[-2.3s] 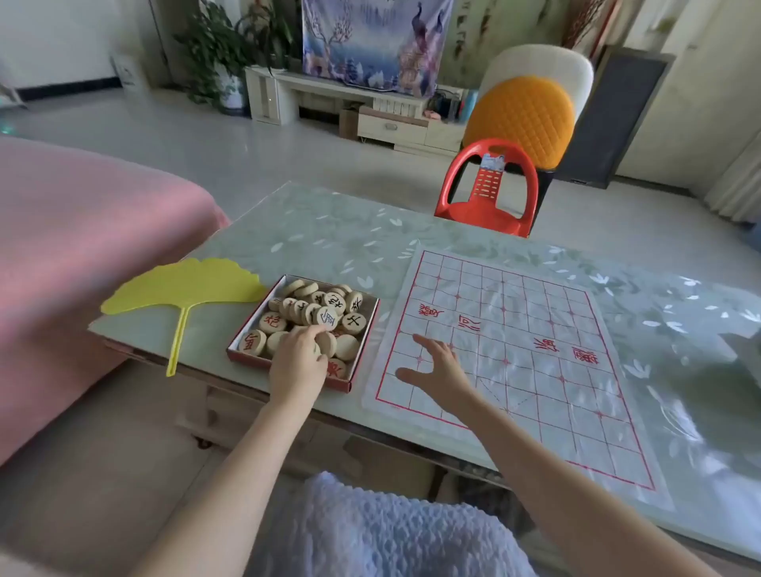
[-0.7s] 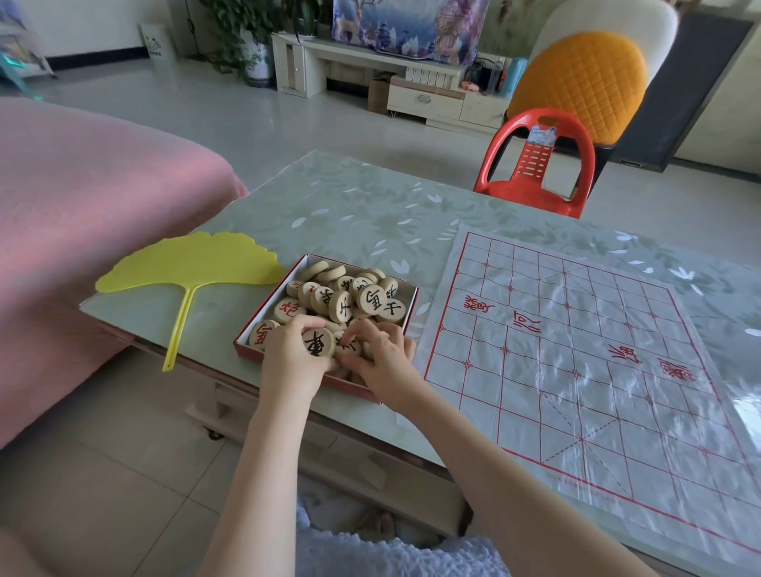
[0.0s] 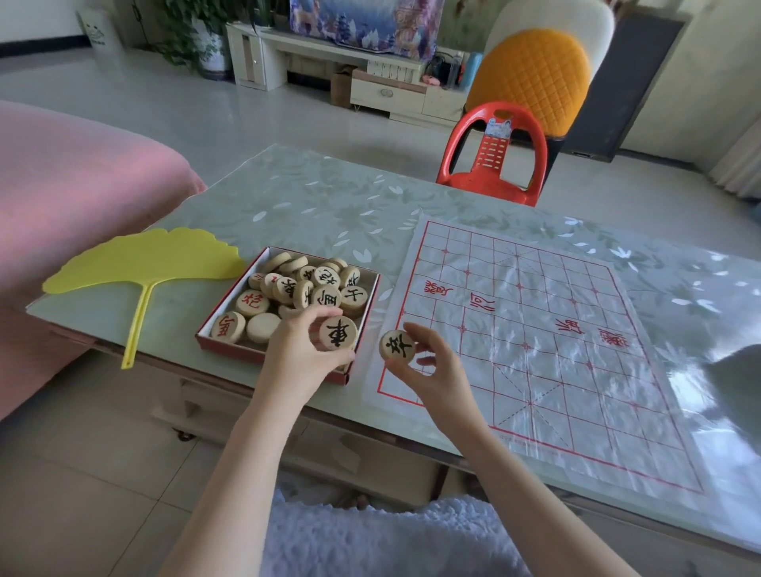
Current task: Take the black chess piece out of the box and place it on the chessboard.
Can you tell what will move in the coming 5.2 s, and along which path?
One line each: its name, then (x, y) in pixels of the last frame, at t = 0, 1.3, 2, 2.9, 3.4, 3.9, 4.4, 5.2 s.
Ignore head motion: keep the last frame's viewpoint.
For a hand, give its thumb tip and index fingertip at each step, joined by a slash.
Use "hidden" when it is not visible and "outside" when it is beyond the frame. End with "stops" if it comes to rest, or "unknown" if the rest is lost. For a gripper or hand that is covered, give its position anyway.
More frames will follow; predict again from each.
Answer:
black chariot chess piece: (338, 333) (384, 388) stops
black soldier chess piece: (397, 345) (423, 323) hidden (409, 308) stops
black general chess piece: hidden hidden (297, 342) (333, 323) (381, 337) (513, 413) (549, 433) (547, 434)
black horse chess piece: (327, 297) (327, 297) (327, 297) (423, 359) (420, 400) stops
left hand: (356, 356)/(346, 314) (356, 334)/(347, 306) (306, 343)/(293, 318) (349, 335)/(341, 299) (397, 356)/(391, 311) (532, 435)/(522, 390) (572, 455)/(557, 401) (305, 301)/(301, 278)
right hand: (386, 358)/(401, 326) (415, 329)/(428, 308) (353, 307)/(358, 284) (410, 382)/(415, 342) (402, 417)/(417, 373) (590, 431)/(592, 398) (601, 440)/(602, 407) (426, 327)/(425, 306)

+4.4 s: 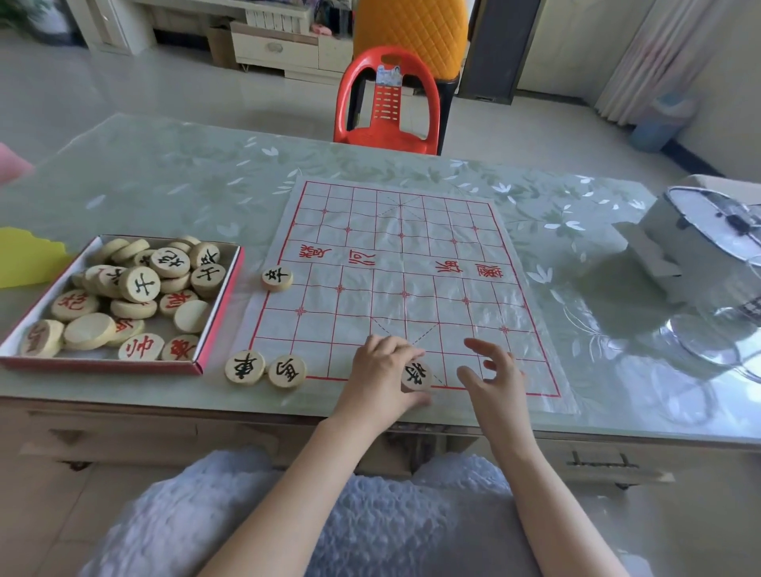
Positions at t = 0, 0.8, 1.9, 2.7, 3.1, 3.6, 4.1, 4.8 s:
black advisor chess piece: (140, 283) (136, 285) (260, 318) (370, 368) stops
black advisor chess piece: (208, 276) (208, 276) (321, 303) (460, 378) (451, 381) stops
black cannon chess piece: (170, 261) (170, 261) (170, 261) (170, 261) (170, 261) (170, 261) (173, 261) (207, 282)
black soldier chess piece: (204, 255) (204, 255) (204, 255) (204, 255) (204, 255) (204, 255) (211, 255) (289, 263)
left hand: (437, 388)/(425, 341) (134, 290)/(126, 265) (290, 335)/(266, 296) (394, 389)/(370, 344) (373, 356)/(354, 312) (182, 293)/(183, 272) (180, 268)/(167, 244) (225, 297)/(210, 268)
right hand: (463, 368)/(461, 337) (277, 293)/(273, 271) (301, 324)/(319, 280) (437, 397)/(455, 360) (424, 381)/(439, 341) (298, 303)/(293, 280) (203, 262)/(223, 240) (276, 269)/(293, 249)

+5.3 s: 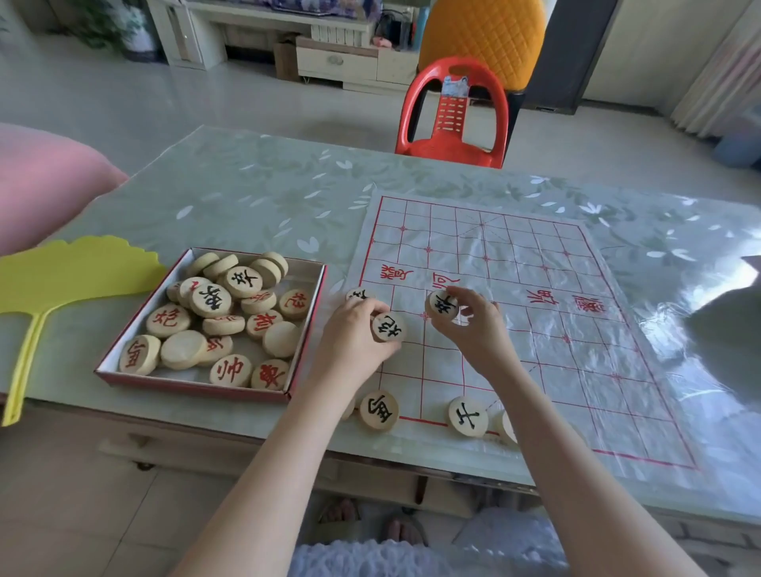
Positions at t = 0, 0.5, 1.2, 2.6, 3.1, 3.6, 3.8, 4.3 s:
black soldier chess piece: (442, 305) (427, 314) stops
black elephant chess piece: (210, 299) (210, 299) (213, 298) (426, 400) (424, 407) stops
black soldier chess piece: (243, 281) (243, 281) (243, 281) (492, 347) (511, 331) (500, 323) stops
left hand: (399, 341)/(388, 309) (398, 336)/(379, 304) (226, 307)/(208, 281) (450, 422)/(436, 369) (448, 374)/(435, 337) (394, 320)/(397, 305) (363, 317)/(370, 302) (232, 303)/(240, 280)
right hand: (429, 311)/(442, 286) (414, 314)/(432, 287) (263, 292)/(258, 259) (475, 361)/(489, 316) (496, 342)/(510, 301) (485, 331)/(502, 300) (470, 314)/(482, 284) (340, 295)/(338, 274)

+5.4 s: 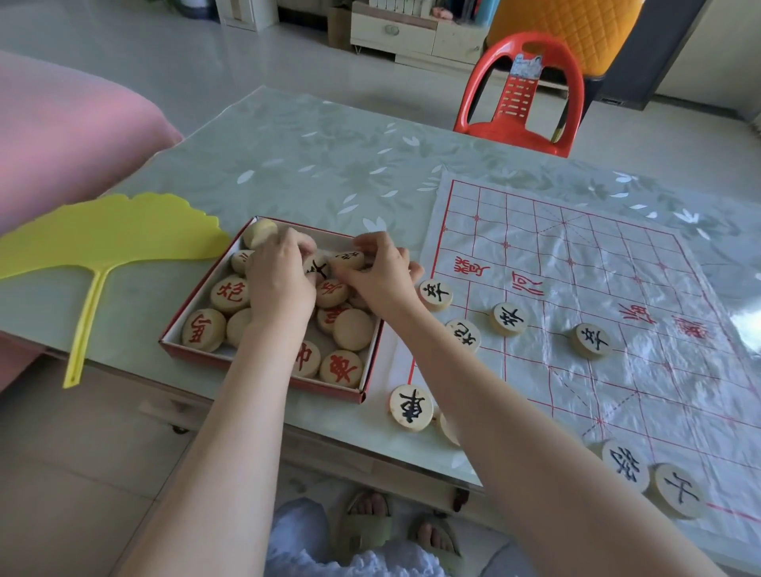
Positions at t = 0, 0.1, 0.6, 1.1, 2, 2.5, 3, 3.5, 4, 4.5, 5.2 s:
black soldier chess piece: (315, 268) (318, 273) (342, 275) (500, 305) (666, 342) (666, 360) (669, 360) stops
black cannon chess piece: (346, 259) (354, 259) (439, 290) (589, 352) (737, 416) stops
black chariot chess piece: hidden (369, 269) (369, 269) (369, 269) (369, 269) (369, 269) (369, 269) (345, 262) (327, 257) (328, 233) (637, 346)
black soldier chess piece: hidden hidden hidden (362, 269) (362, 269) (362, 269) (362, 269) (362, 269) (364, 267) (384, 261) (687, 370)
left hand: (305, 267)/(306, 244) (307, 267)/(308, 244) (369, 299)/(349, 256) (533, 329)/(508, 281) (701, 367)/(671, 324) (709, 374)/(665, 327) (582, 319)/(573, 299) (346, 279)/(356, 259) (331, 262)/(322, 243) (346, 232)/(324, 220) (646, 363)/(620, 323)
right hand: (337, 263)/(355, 239) (342, 272)/(363, 234) (427, 308)/(435, 257) (568, 362)/(582, 320) (733, 417)/(751, 387) (735, 403)/(743, 370) (662, 374)/(670, 341) (495, 313)/(497, 284) (362, 265)/(367, 255) (376, 268)/(396, 234) (677, 381)/(710, 349)

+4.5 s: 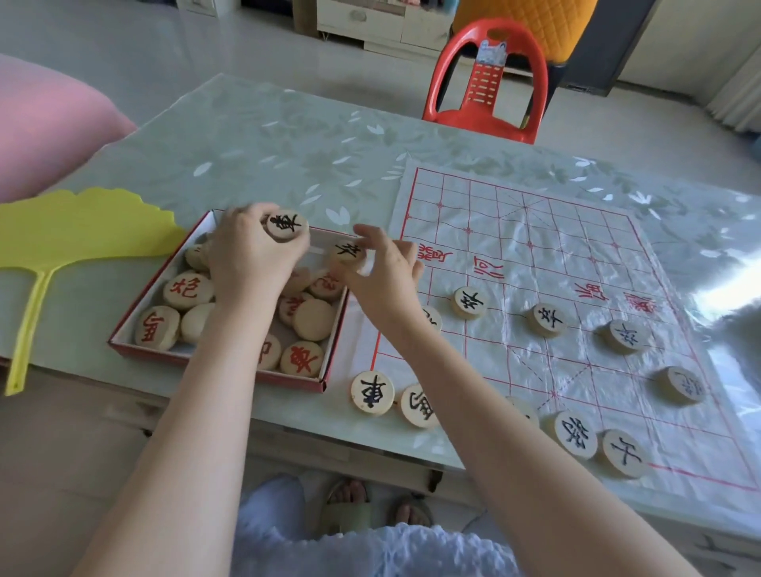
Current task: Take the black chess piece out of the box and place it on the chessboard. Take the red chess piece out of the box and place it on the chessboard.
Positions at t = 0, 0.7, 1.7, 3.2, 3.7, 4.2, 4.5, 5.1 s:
black chariot chess piece: (284, 224) (586, 322) (677, 374) (759, 480) stops
black soldier chess piece: (347, 251) (638, 344) (700, 352) stops
red soldier chess piece: (314, 319) (314, 319) (314, 319) (314, 319) (314, 319) (312, 318) (312, 324) (302, 341)
left hand: (305, 222)/(282, 210) (597, 339)/(574, 302) (701, 393)/(675, 351) (506, 275)/(508, 265) (270, 283)/(271, 265) (265, 283)/(274, 260) (294, 273)/(295, 254) (284, 280)/(276, 242)
right hand: (337, 257)/(358, 222) (627, 354)/(657, 323) (722, 346)/(741, 327) (660, 343)/(661, 322) (460, 295)/(467, 267) (295, 312)/(315, 277) (310, 315)/(318, 296) (285, 354)/(313, 315)

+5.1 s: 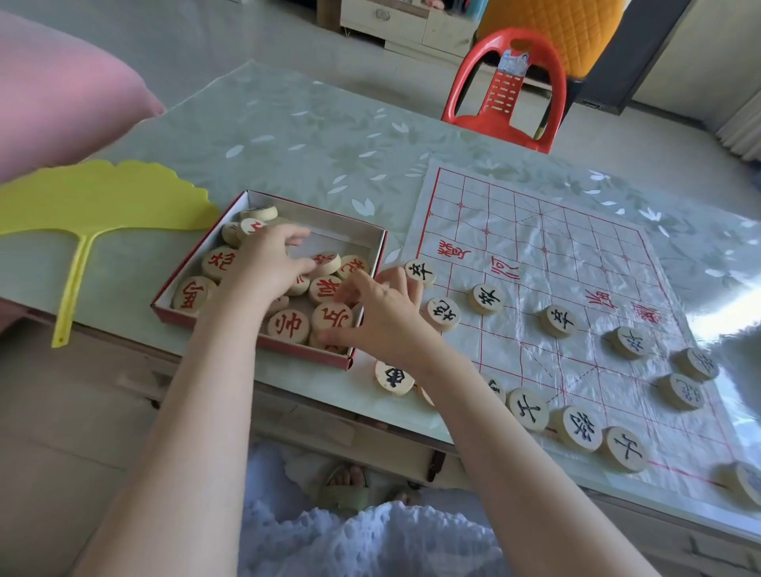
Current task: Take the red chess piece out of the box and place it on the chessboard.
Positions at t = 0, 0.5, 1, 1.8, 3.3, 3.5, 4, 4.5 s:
red soldier chess piece: (332, 318) (329, 317) (354, 281) (498, 221) (499, 214) stops
red soldier chess piece: (297, 283) (288, 276) (297, 252) (434, 206) (438, 200) stops
red soldier chess piece: (325, 263) (325, 263) (325, 263) (325, 263) (318, 257) (314, 239) (296, 236) (375, 217)
red cannon chess piece: (352, 268) (352, 268) (352, 268) (352, 268) (352, 268) (352, 268) (350, 264) (440, 231)
left hand: (312, 262)/(306, 225) (309, 280)/(293, 250) (318, 262)/(308, 234) (443, 221)/(437, 198) (318, 278)/(339, 236) (323, 261)/(329, 221) (307, 258)/(301, 219) (386, 235)/(380, 204)
right hand: (315, 329)/(340, 296) (310, 326)/(326, 287) (338, 286)/(357, 250) (494, 214)/(503, 203) (342, 294)/(345, 267) (369, 273)/(368, 248) (363, 261)/(348, 235) (427, 236)/(440, 208)

